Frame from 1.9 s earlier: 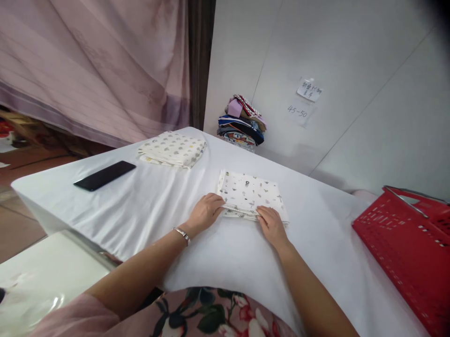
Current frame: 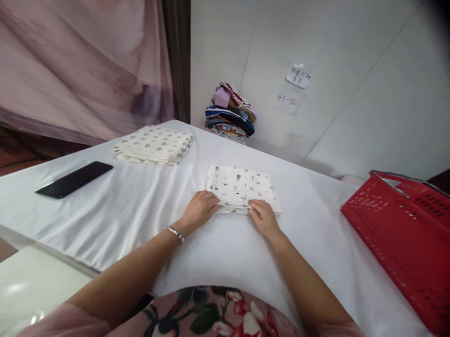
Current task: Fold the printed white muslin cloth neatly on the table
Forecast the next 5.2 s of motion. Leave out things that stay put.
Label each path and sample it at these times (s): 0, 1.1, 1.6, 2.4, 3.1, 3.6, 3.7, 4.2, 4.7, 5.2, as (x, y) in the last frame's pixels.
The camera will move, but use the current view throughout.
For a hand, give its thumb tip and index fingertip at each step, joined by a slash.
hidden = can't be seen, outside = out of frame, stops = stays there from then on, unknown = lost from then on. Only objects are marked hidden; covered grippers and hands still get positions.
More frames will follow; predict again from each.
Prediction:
left hand: (219, 205)/(220, 204) (217, 203)/(221, 201) (213, 202)/(216, 203) (211, 208)/(214, 205) (208, 204)/(211, 208) (210, 204)/(214, 207) (209, 207)/(214, 211) (207, 208)/(215, 209) (221, 210)/(221, 214) (218, 209)/(220, 214)
right hand: (251, 210)/(248, 204) (249, 206)/(244, 206) (248, 208)/(243, 205) (247, 211)/(242, 203) (248, 207)/(243, 200) (251, 208)/(245, 201) (250, 209)/(243, 202) (248, 211)/(242, 207) (247, 214)/(242, 208) (240, 193)/(240, 185)

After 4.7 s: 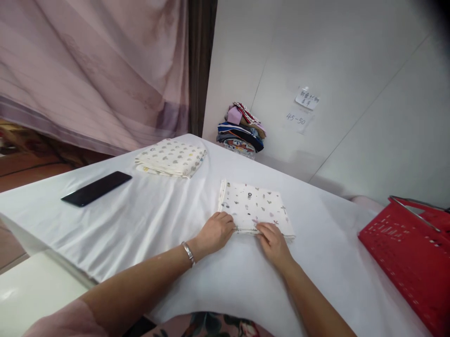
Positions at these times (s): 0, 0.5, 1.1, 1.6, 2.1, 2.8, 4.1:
left hand: (235, 229)/(234, 232) (232, 227)/(233, 232) (234, 209)/(235, 199) (232, 204)/(233, 196) (228, 189)/(222, 191) (227, 182)/(221, 185) (222, 176)/(219, 182)
right hand: (260, 234)/(255, 227) (252, 211)/(252, 202) (264, 205)/(263, 196) (268, 203)/(269, 196) (275, 206)/(274, 197) stops

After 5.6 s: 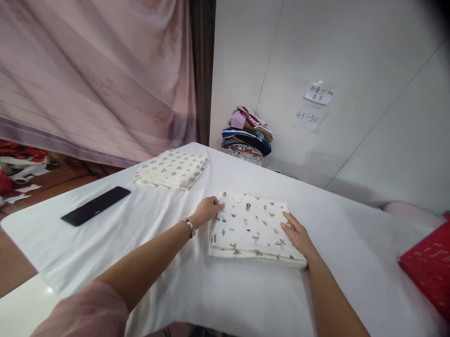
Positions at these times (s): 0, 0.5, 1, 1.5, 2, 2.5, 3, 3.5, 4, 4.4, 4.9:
left hand: (222, 207)/(217, 209) (223, 207)/(216, 211) (224, 218)/(213, 219) (226, 218)/(212, 221) (224, 224)/(210, 225) (222, 226)/(209, 225) (222, 226)/(210, 227) (223, 214)/(213, 218) (223, 203)/(217, 209) (226, 197)/(219, 203) (227, 190)/(221, 193)

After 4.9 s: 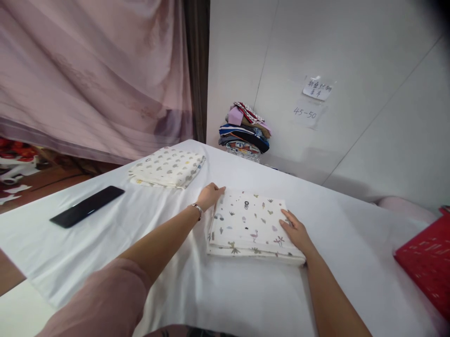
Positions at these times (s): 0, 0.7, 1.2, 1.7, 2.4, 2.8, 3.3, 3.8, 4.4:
white muslin cloth with small colorful prints: (253, 224) (252, 223) (246, 230) (271, 240) (271, 236) (267, 236) stops
left hand: (224, 188)/(218, 191) (224, 191)/(224, 189) (219, 195)/(219, 195) (227, 225)/(227, 229) (222, 225)/(230, 224) (218, 228)/(225, 226) (220, 232)/(227, 225) (222, 231)/(227, 224) (220, 230)/(220, 230)
right hand: (281, 221)/(281, 210) (281, 222)/(281, 211) (289, 251)/(293, 233) (305, 220)/(302, 209) (245, 259)/(243, 253) (243, 258)/(243, 253) (231, 237)/(232, 236) (230, 235)/(228, 234) (233, 253)/(230, 248)

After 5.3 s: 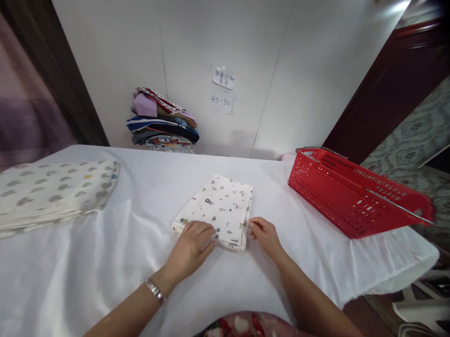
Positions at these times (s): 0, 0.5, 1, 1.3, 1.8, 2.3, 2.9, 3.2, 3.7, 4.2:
left hand: (214, 242)/(218, 234) (233, 243)/(234, 239) (232, 239)/(236, 241) (237, 243)/(242, 241) (237, 250)/(241, 244) (234, 249)/(240, 243) (233, 249)/(241, 243) (233, 249)/(240, 244) (235, 249)/(240, 244) (238, 250)/(244, 244)
right hand: (251, 224)/(248, 225) (244, 230)/(247, 233) (242, 233)/(244, 235) (243, 236)/(243, 235) (250, 220)/(251, 224) (247, 196)/(249, 197) (247, 195)/(254, 197) (247, 198)/(254, 199) (249, 195)/(254, 197) (245, 196)/(251, 198)

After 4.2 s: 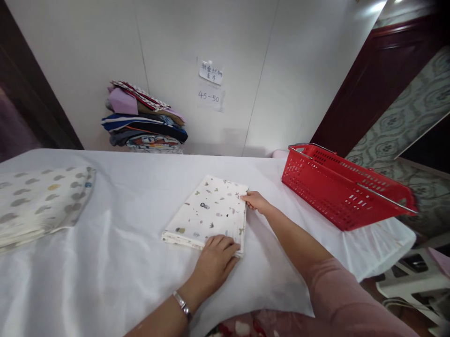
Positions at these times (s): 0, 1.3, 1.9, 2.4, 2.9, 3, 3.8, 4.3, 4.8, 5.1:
left hand: (237, 257)/(242, 250) (239, 268)/(244, 253) (244, 277)/(246, 255) (180, 221)/(178, 215) (191, 228)/(186, 232) (191, 229)/(185, 226) (207, 218)/(201, 205) stops
right hand: (240, 197)/(246, 199) (243, 213)/(241, 209) (222, 211)/(225, 201) (237, 201)/(238, 193) (230, 192)/(228, 186) (225, 195)/(224, 186) (213, 208)/(211, 199) (219, 192)/(220, 185) (188, 195)/(189, 185) (189, 195)/(189, 185)

